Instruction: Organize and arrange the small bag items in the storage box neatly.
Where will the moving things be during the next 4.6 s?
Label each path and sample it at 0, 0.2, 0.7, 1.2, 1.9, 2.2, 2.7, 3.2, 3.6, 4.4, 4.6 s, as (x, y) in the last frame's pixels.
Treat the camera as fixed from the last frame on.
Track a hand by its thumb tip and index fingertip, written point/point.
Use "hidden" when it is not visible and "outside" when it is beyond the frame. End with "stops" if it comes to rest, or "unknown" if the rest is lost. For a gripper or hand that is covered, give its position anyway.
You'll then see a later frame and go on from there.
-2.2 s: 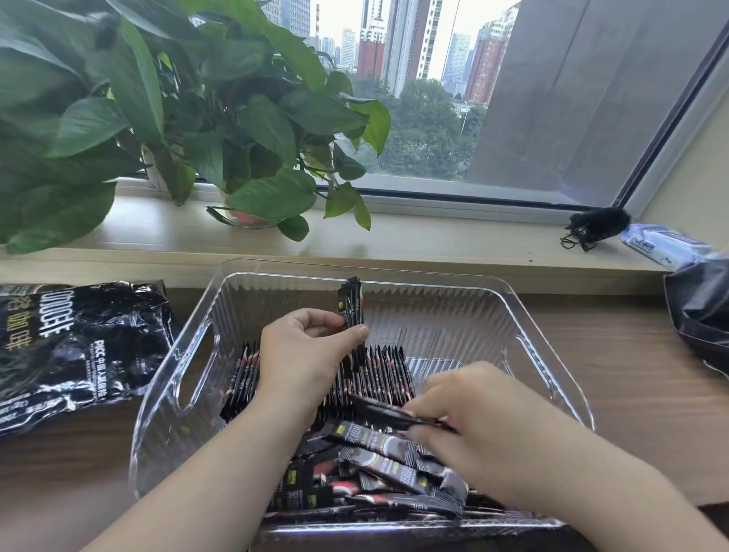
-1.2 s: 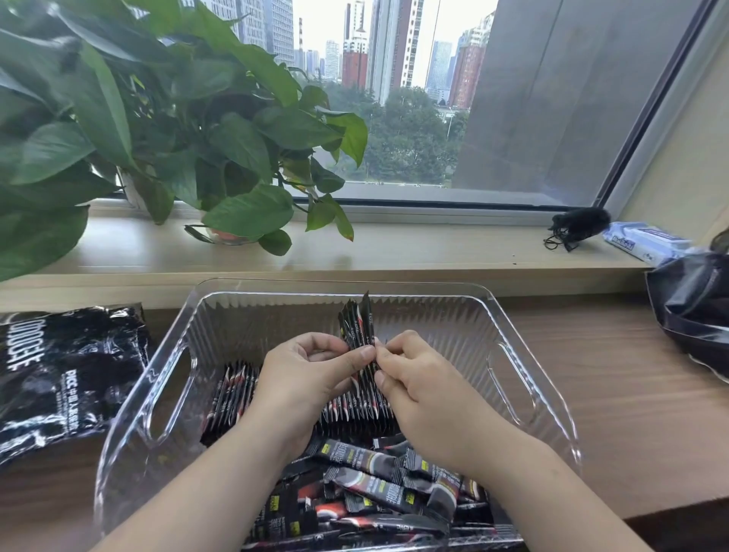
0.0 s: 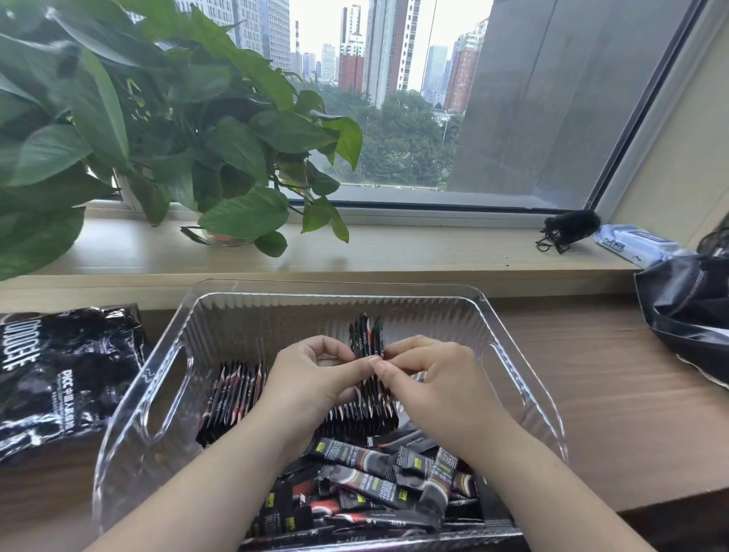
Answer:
bunch of black coffee sachets: (367, 353) (390, 361) (410, 360) (410, 374) (407, 384) (401, 385) stops
left hand: (381, 361)/(355, 359) (402, 359)/(376, 358) (415, 348)/(398, 353) (419, 357)/(406, 368) (424, 396)/(420, 373) (403, 422)/(406, 386) (413, 416)/(422, 362) (421, 421)/(415, 358) (422, 415)/(422, 377) (418, 406)/(418, 376) (417, 404)/(416, 374)
right hand: (378, 363)/(377, 379) (405, 354)/(403, 349) (414, 349)/(414, 340) (424, 374)/(411, 369) (422, 381)/(418, 371) (413, 379)/(414, 366) (414, 430)/(407, 380) (415, 425)/(409, 385) (426, 412)/(415, 404) (459, 485)/(426, 356) (422, 454)/(430, 359)

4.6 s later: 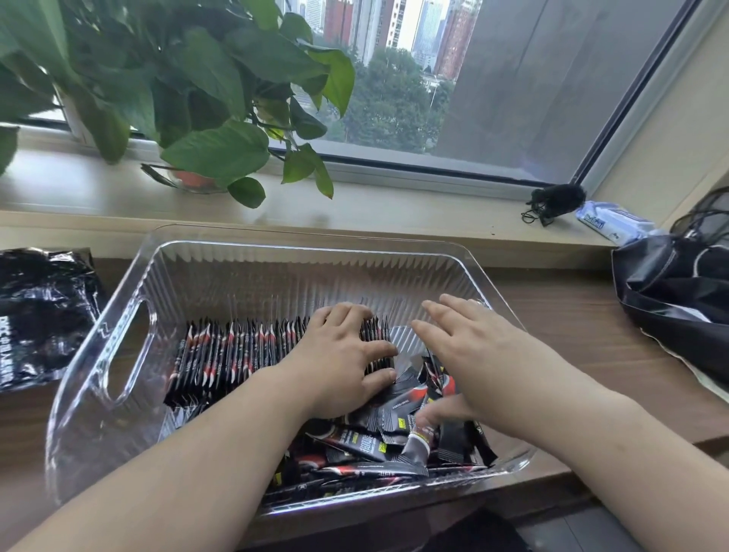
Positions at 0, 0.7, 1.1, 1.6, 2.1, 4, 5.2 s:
clear plastic storage box: (301, 362) (304, 368) (311, 367) (313, 363) (319, 362) (318, 371) (326, 362)
black and red coffee sachet: hidden hidden hidden hidden hidden (401, 421) (433, 320)
left hand: (399, 366)/(398, 337) (405, 372)/(401, 342) (407, 374)/(402, 350) (418, 375)/(410, 345) (424, 352)/(414, 332) (389, 466)/(367, 439) (441, 342)/(410, 315)
right hand: (404, 415)/(415, 322) (476, 302)/(452, 255) (475, 304)/(448, 256) (447, 317)/(425, 292) (447, 313)/(427, 294) (453, 310)/(432, 299) (456, 296)/(439, 306)

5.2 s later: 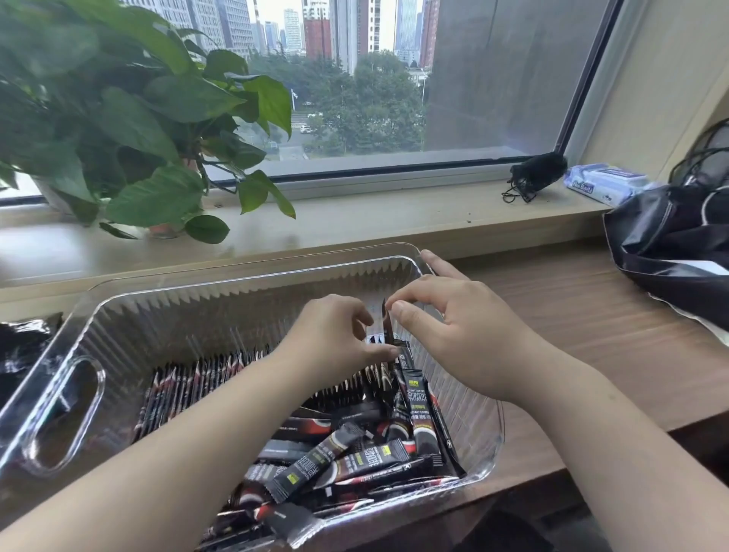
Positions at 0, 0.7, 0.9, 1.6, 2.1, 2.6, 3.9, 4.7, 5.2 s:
clear plastic storage box: (256, 396) (249, 394) (248, 391) (247, 391) (247, 391) (247, 389) (247, 392) (246, 392) (240, 397)
left hand: (403, 349)/(373, 324) (400, 394)/(372, 330) (406, 388)/(386, 319) (396, 346)/(391, 322) (394, 344)/(399, 333) (392, 340)/(379, 345) (406, 402)/(399, 350) (407, 391)/(391, 341) (442, 452)/(402, 330)

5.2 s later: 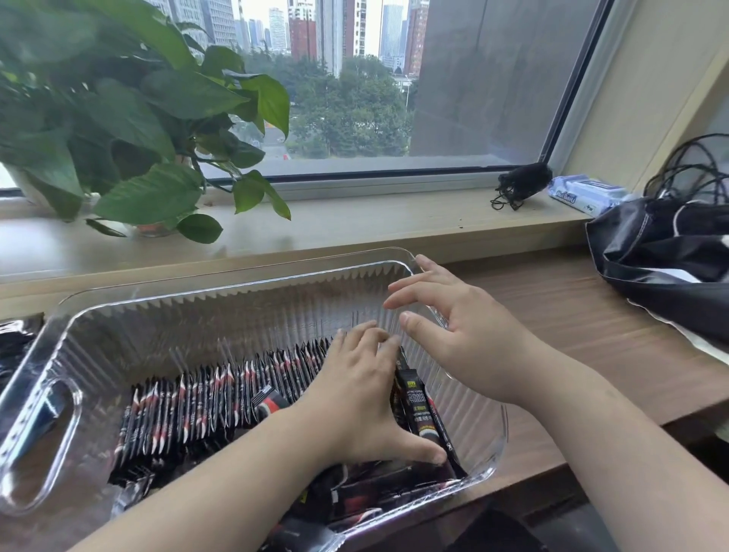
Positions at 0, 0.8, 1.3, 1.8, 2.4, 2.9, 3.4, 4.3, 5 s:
left hand: (445, 453)/(402, 333) (445, 457)/(399, 358) (426, 435)/(400, 385) (438, 437)/(406, 373) (441, 403)/(393, 371) (438, 455)/(411, 386) (443, 424)/(399, 379) (390, 375)/(413, 368) (387, 358)/(400, 372)

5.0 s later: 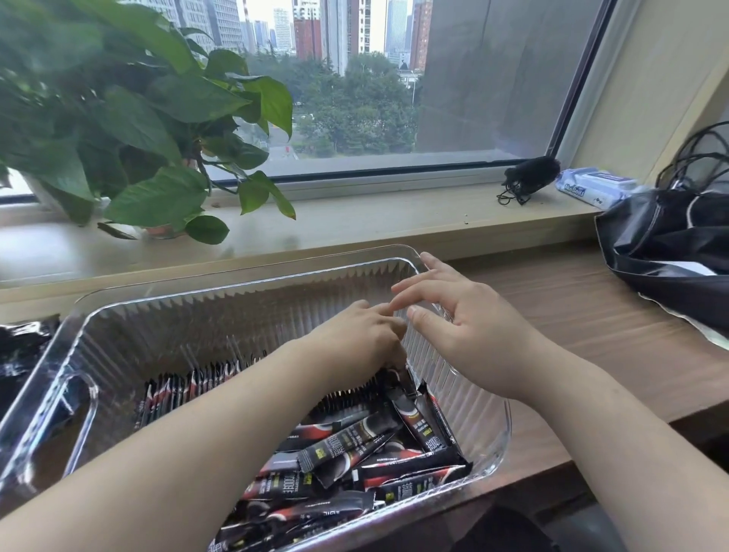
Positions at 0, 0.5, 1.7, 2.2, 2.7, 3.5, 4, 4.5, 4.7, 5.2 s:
black coffee sachet with yellow label: hidden hidden (431, 419) (427, 400) (407, 391) (383, 362) (396, 358) (392, 354) (397, 359) (397, 359)
left hand: (392, 355)/(405, 369) (391, 333)/(397, 342) (401, 416)/(374, 424) (441, 390)/(411, 404) (402, 344)/(389, 364) (363, 325)/(361, 338) (388, 313)/(371, 338) (410, 364)/(390, 353) (413, 385)/(396, 348) (419, 390)/(404, 339)

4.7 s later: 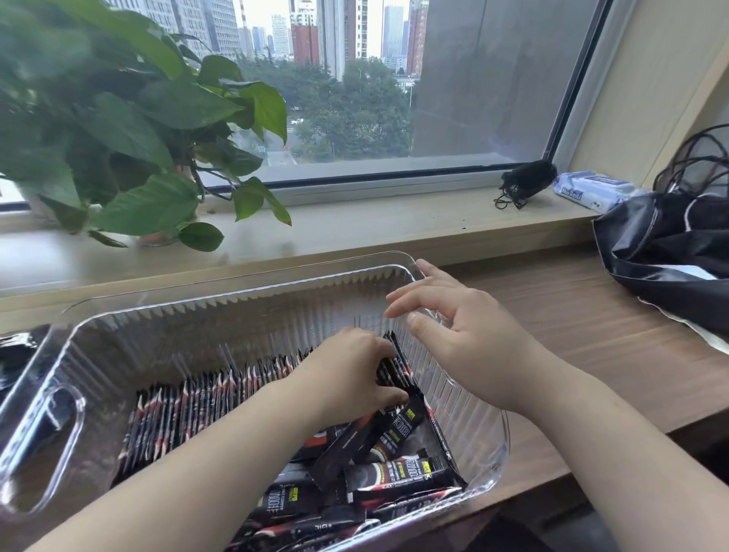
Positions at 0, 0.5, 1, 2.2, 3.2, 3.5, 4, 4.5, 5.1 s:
clear plastic storage box: (244, 405) (244, 405) (243, 405) (302, 404) stops
black coffee sachet with striped band: hidden hidden hidden outside (160, 551) (194, 540) (188, 502) (87, 528) outside
left hand: (411, 394)/(393, 356) (416, 400)/(401, 347) (403, 407)/(384, 354) (101, 492)/(91, 444) outside/(27, 492) outside/(27, 491) outside outside outside
right hand: (410, 314)/(385, 320) (413, 312)/(387, 319) (413, 313)/(387, 319) (258, 467)/(258, 411) outside/(155, 521) (229, 531)/(208, 509) (205, 503)/(223, 490) (96, 530)/(140, 523) (63, 526)/(97, 539)

